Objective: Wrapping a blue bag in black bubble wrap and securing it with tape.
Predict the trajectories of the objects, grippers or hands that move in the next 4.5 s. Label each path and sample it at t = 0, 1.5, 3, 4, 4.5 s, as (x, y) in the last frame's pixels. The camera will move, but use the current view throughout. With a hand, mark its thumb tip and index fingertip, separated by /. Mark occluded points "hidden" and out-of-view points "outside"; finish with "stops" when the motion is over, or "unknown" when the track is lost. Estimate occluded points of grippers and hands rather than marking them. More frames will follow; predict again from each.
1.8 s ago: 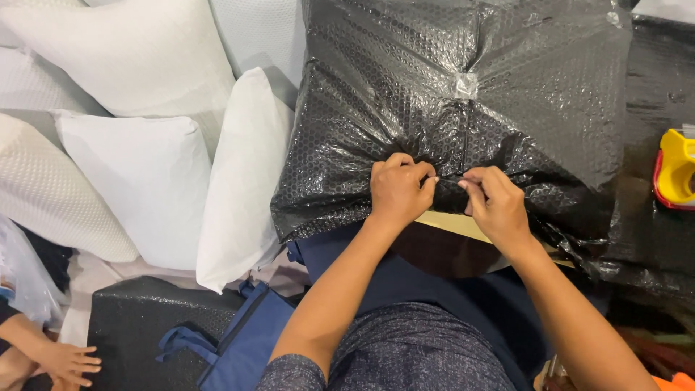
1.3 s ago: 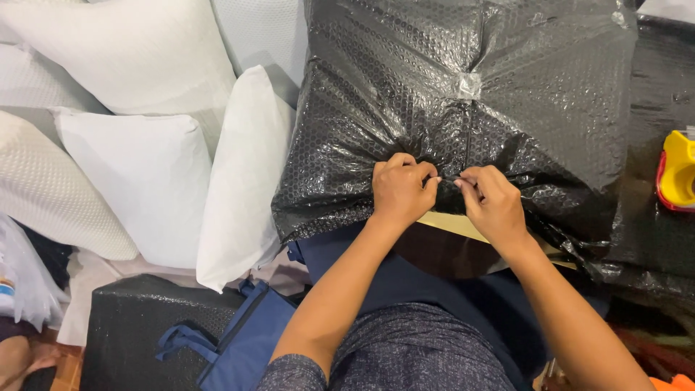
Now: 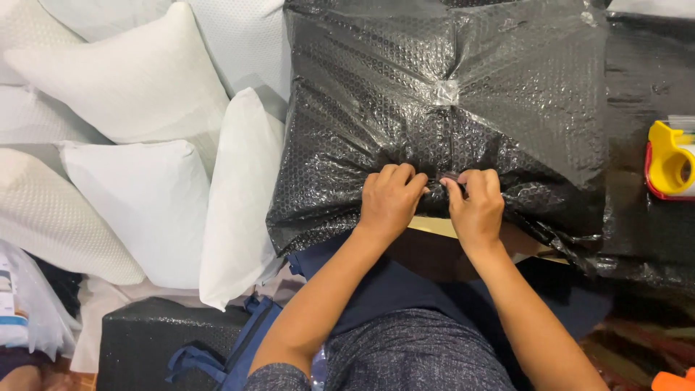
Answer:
black bubble-wrapped parcel: (443, 114) (418, 115) (422, 115) (419, 118) (432, 115)
left hand: (425, 184)/(421, 182) (441, 205)/(455, 174) (565, 237)/(562, 208) (593, 209)/(558, 208) (608, 211)/(566, 200)
right hand: (443, 180)/(461, 185) (548, 256)/(590, 252) (616, 251)/(610, 246) (589, 224)/(602, 209) (672, 187)/outside

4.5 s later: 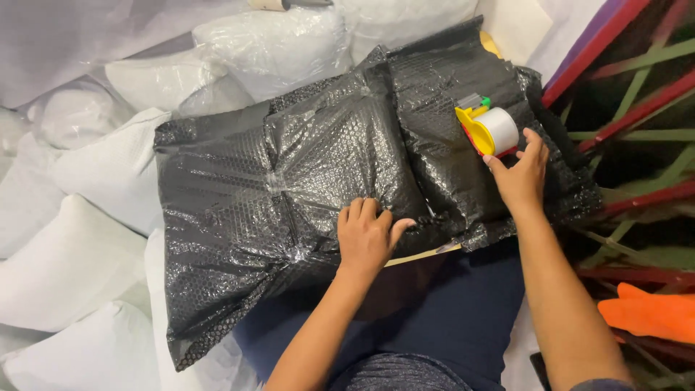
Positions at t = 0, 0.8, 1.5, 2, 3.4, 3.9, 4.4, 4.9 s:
black bubble-wrapped parcel: (291, 190) (276, 200) stops
yellow, red and green tape dispenser: (490, 128) (390, 211) (298, 324) (299, 331) (300, 339) (291, 343) (291, 345) (283, 344)
left hand: (412, 219)/(384, 223) (347, 220)/(348, 184) (294, 317)/(289, 281) (286, 313)/(300, 285) (298, 321)/(312, 310) (291, 320)/(306, 312) (290, 324)/(304, 311) (273, 327)/(298, 304)
right hand: (489, 159)/(526, 132) (402, 264)/(421, 227) (305, 307)/(301, 291) (306, 295)/(313, 300) (317, 299)/(325, 307) (316, 299)/(318, 303) (311, 306)/(317, 308) (316, 302)/(322, 306)

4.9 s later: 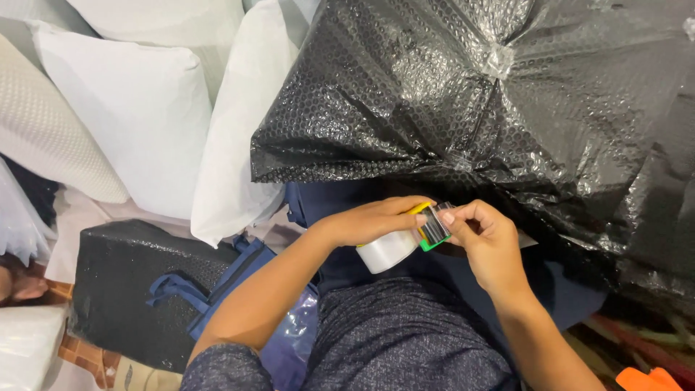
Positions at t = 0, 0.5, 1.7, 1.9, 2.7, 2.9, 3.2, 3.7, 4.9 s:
yellow, red and green tape dispenser: (402, 236) (403, 244) (404, 246) (404, 247) (401, 247) (435, 209) (511, 224) (578, 239) outside
strip of clear tape: hidden (451, 217) (446, 223) (447, 225) (451, 225) (495, 222) hidden hidden (658, 274)
left hand: (427, 220)/(433, 206) (430, 230)/(439, 222) (429, 245)/(431, 233) (429, 247)/(431, 234) (447, 248)/(452, 243) (470, 195)/(482, 178) (530, 176)/(567, 190) (637, 173)/(671, 214) (675, 288)/(693, 255)
right hand: (448, 217)/(449, 225) (455, 216)/(457, 227) (450, 230)/(448, 233) (449, 231)/(448, 236) (457, 236)/(455, 234) (501, 230)/(498, 226) (592, 269)/(589, 266) (660, 283)/(648, 277) (637, 269)/(657, 275)

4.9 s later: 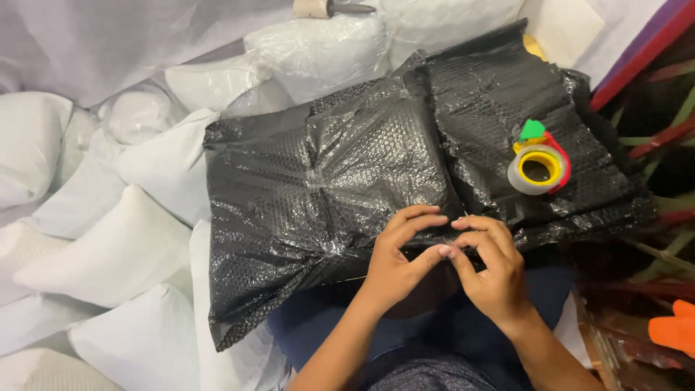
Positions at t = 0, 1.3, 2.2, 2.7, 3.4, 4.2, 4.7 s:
black bubble-wrapped parcel: (320, 187) (320, 187) (321, 187) (315, 194) (305, 199) (311, 199) (311, 201)
strip of clear tape: (447, 248) (382, 256) (480, 236) (443, 223) (421, 237) (425, 239) (429, 236)
left hand: (449, 253)/(445, 225) (375, 260)/(376, 256) (443, 226)/(436, 200) (432, 246)/(419, 220) (421, 236)/(411, 230) (433, 239)/(414, 221) (425, 244)/(430, 226)
right hand: (446, 250)/(456, 246) (386, 261)/(388, 257) (467, 242)/(504, 229) (439, 232)/(464, 210) (428, 251)/(452, 226) (421, 240)/(446, 226) (426, 238)/(451, 227)

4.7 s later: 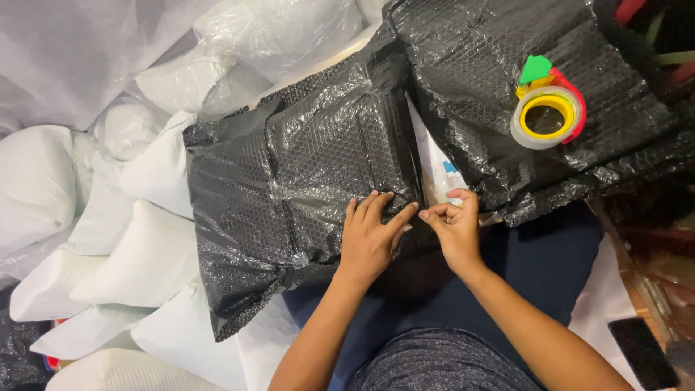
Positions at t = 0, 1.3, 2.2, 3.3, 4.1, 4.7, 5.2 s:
strip of clear tape: (421, 211) (422, 204) stops
right hand: (422, 211)/(449, 195) (431, 203)/(433, 200) (416, 202)/(428, 198) (431, 199)/(434, 197) (421, 225)/(421, 201) (424, 218)/(416, 192) (431, 230)/(426, 203)

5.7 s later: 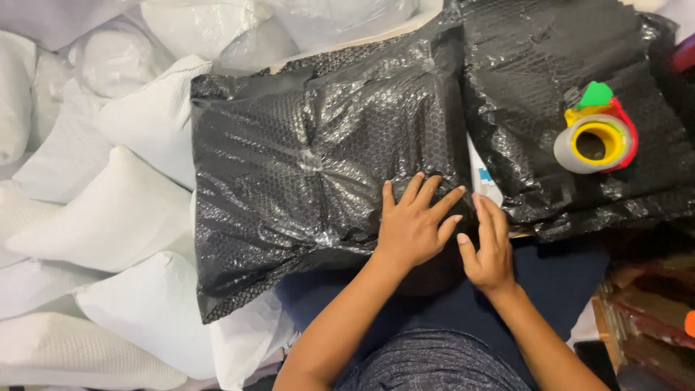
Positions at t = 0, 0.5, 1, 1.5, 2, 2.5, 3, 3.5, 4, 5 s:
black bubble-wrapped parcel: (324, 165) (330, 166) (331, 169) (290, 185) (259, 199) (278, 186) (296, 188) (327, 167) stops
yellow, red and green tape dispenser: (595, 135) (595, 135) (595, 135) (595, 135) (595, 135) (595, 135) (595, 135) (617, 127) (580, 140) (386, 305)
left hand: (458, 217)/(462, 188) (418, 194)/(420, 157) (201, 310)/(196, 284) (234, 301)/(230, 288) (233, 301)/(224, 287) (225, 276)/(237, 282) (230, 267)/(235, 270) (227, 280)/(218, 262) (265, 290)/(255, 275) (394, 302)/(388, 264)
right hand: (458, 234)/(473, 198) (456, 236)/(480, 187) (434, 232)/(435, 197) (441, 234)/(435, 194) (376, 265)/(372, 243) (302, 262)/(301, 258) (279, 286)/(279, 269) (626, 136)/(678, 105) (592, 152)/(621, 132) (388, 283)/(395, 285)

